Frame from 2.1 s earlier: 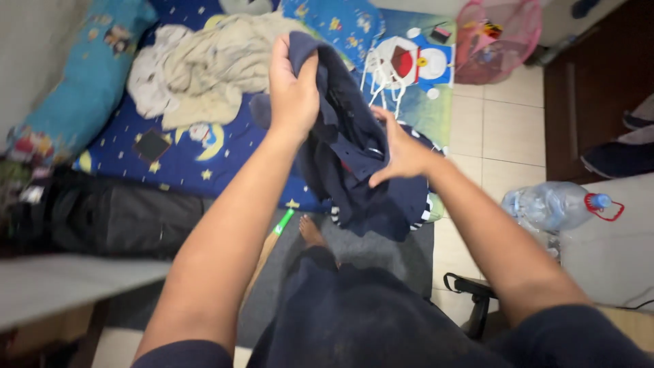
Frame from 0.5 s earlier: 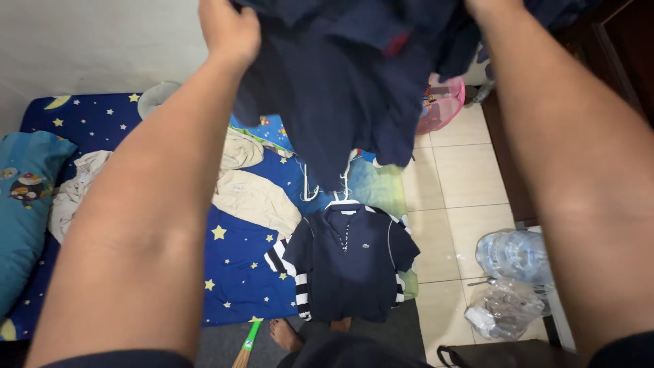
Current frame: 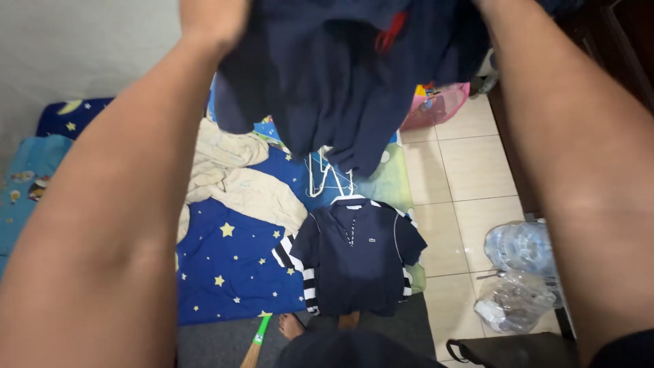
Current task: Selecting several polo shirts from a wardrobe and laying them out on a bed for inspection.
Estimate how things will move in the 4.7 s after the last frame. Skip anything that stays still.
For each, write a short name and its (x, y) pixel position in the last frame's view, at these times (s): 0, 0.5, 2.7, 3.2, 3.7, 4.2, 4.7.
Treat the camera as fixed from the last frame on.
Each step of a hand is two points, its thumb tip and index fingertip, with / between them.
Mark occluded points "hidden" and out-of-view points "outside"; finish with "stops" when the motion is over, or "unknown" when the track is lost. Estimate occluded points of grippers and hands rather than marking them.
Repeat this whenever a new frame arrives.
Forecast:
navy polo shirt with red logo: (331, 75) (309, 85) (303, 127) (315, 135) (331, 145) (330, 297) (363, 212)

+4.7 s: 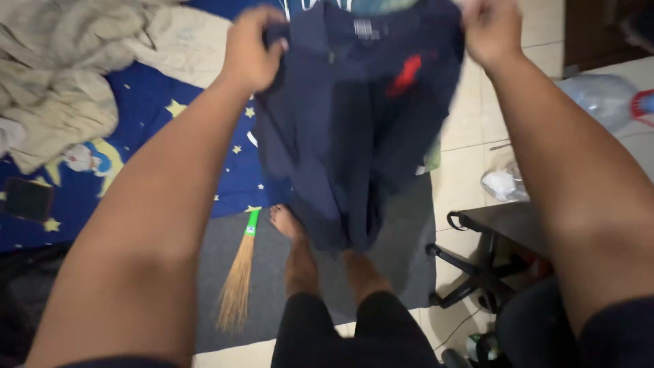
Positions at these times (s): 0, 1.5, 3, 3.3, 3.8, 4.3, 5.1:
navy polo shirt with red logo: (353, 112) (346, 132) (342, 135) (347, 134) (330, 152) (344, 181) (360, 212)
left hand: (287, 51)/(283, 29) (263, 225)/(269, 226) (283, 67)/(264, 48) (287, 55)/(282, 52) (284, 139)/(271, 127) (274, 152)/(275, 147) (243, 207)/(264, 203)
right hand: (449, 33)/(461, 39) (407, 224)/(408, 213) (381, 72)/(402, 45) (419, 50)/(438, 38) (410, 142)/(409, 130) (439, 176)/(442, 173) (492, 196)/(464, 192)

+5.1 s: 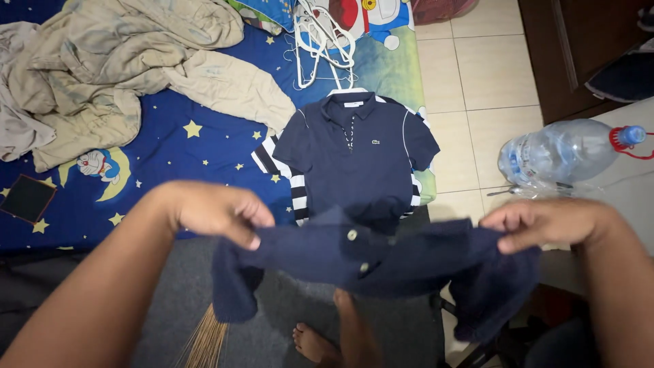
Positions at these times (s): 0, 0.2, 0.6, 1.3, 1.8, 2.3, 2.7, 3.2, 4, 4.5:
navy polo shirt with red logo: (368, 261) (352, 210) (353, 169) (342, 185) hidden hidden hidden hidden hidden hidden
left hand: (258, 246)/(277, 244) (274, 171)/(277, 156) (319, 172)/(311, 163) (87, 304)/(73, 295) outside unknown
right hand: (499, 253)/(472, 246) (456, 174)/(446, 177) (394, 160)/(394, 156) (86, 270)/(71, 264) outside unknown

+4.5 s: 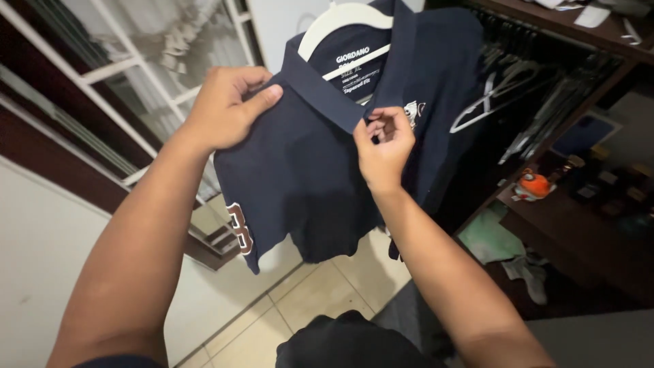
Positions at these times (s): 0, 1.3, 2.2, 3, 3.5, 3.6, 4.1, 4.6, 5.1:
navy Giordano polo shirt: (337, 143) (263, 142) (288, 170) (319, 170) (306, 189) (296, 189) (295, 241) (391, 315) outside
white hanger with metal hook: (342, 22) (207, 22) (308, 10) (359, 81) (352, 114) (365, 93) (394, 146) (493, 344) outside
left hand: (277, 92)/(272, 94) (132, 47)/(132, 47) (211, 34)/(195, 15) (223, 30)/(211, 4) (247, 92)/(250, 88) (240, 99)/(244, 88) (325, 197)/(333, 185) (440, 340)/(459, 333) outside
right hand: (354, 120)/(371, 112) (312, 110)/(319, 120) (308, 3)/outside (403, 78)/(413, 70) (415, 116)/(417, 109) (422, 111)/(423, 108) (473, 167)/(474, 170) outside outside

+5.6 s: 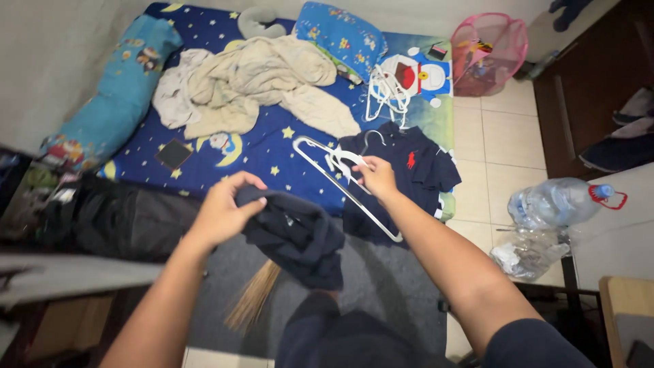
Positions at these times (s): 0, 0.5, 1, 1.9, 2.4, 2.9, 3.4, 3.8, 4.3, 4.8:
navy Giordano polo shirt: (296, 235) (328, 185) (339, 153) (394, 123) (398, 130) (380, 221) (366, 214) (374, 200) hidden hidden
white hanger with metal hook: (347, 182) (390, 102) (374, 91) (374, 91) (374, 91) (374, 91) (374, 91) (374, 91) hidden hidden
left hand: (264, 202)/(262, 191) (334, 169)/(335, 157) (345, 134)/(348, 118) (314, 96)/(324, 62) (331, 95)/(313, 91) (319, 188)/(318, 197) (332, 159)/(321, 145) (305, 188)/(300, 178) (123, 269)/(111, 267) outside
right hand: (359, 164)/(356, 161) (403, 121)/(400, 117) (362, 162)/(361, 136) (470, 70)/(486, 66) (476, 98)/(473, 96) (461, 213)/(452, 216) (425, 168)/(427, 167) (381, 174)/(381, 173) (158, 226)/(158, 223) outside

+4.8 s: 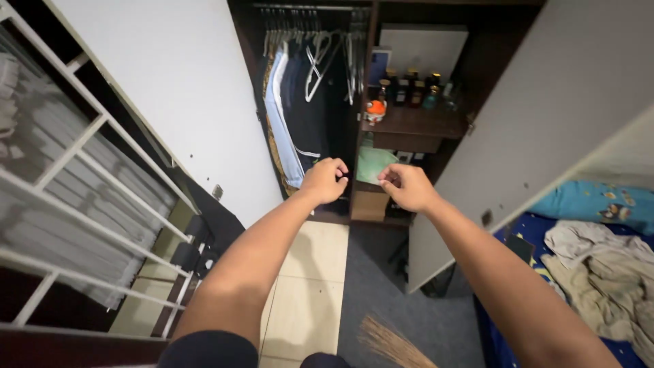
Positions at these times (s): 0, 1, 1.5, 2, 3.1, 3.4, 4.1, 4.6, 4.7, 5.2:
black polo shirt with white trim: (322, 123) (322, 123) (322, 123) (303, 148) (268, 130) (232, 125) (96, 136) (106, 133) (103, 137) (118, 142)
white hanger with metal hook: hidden hidden hidden hidden (250, 15) outside outside outside outside outside
empty white hanger: (319, 70) (323, 24) (314, 34) hidden hidden hidden hidden hidden hidden hidden
left hand: (345, 180)/(343, 172) (324, 63)/(321, 58) (327, 63)/(325, 57) (291, 53)/(285, 40) (232, 36)/(230, 35) (151, 12)/(145, 12) outside outside outside outside
right hand: (382, 184)/(383, 179) (326, 68)/(324, 66) (309, 41)/(330, 29) (297, 46)/(300, 43) (265, 70)/(273, 61) (213, 43)/(226, 33) outside/(6, 10) (55, 29)/(60, 32) (48, 24)/(57, 28) (93, 40)/(99, 47)

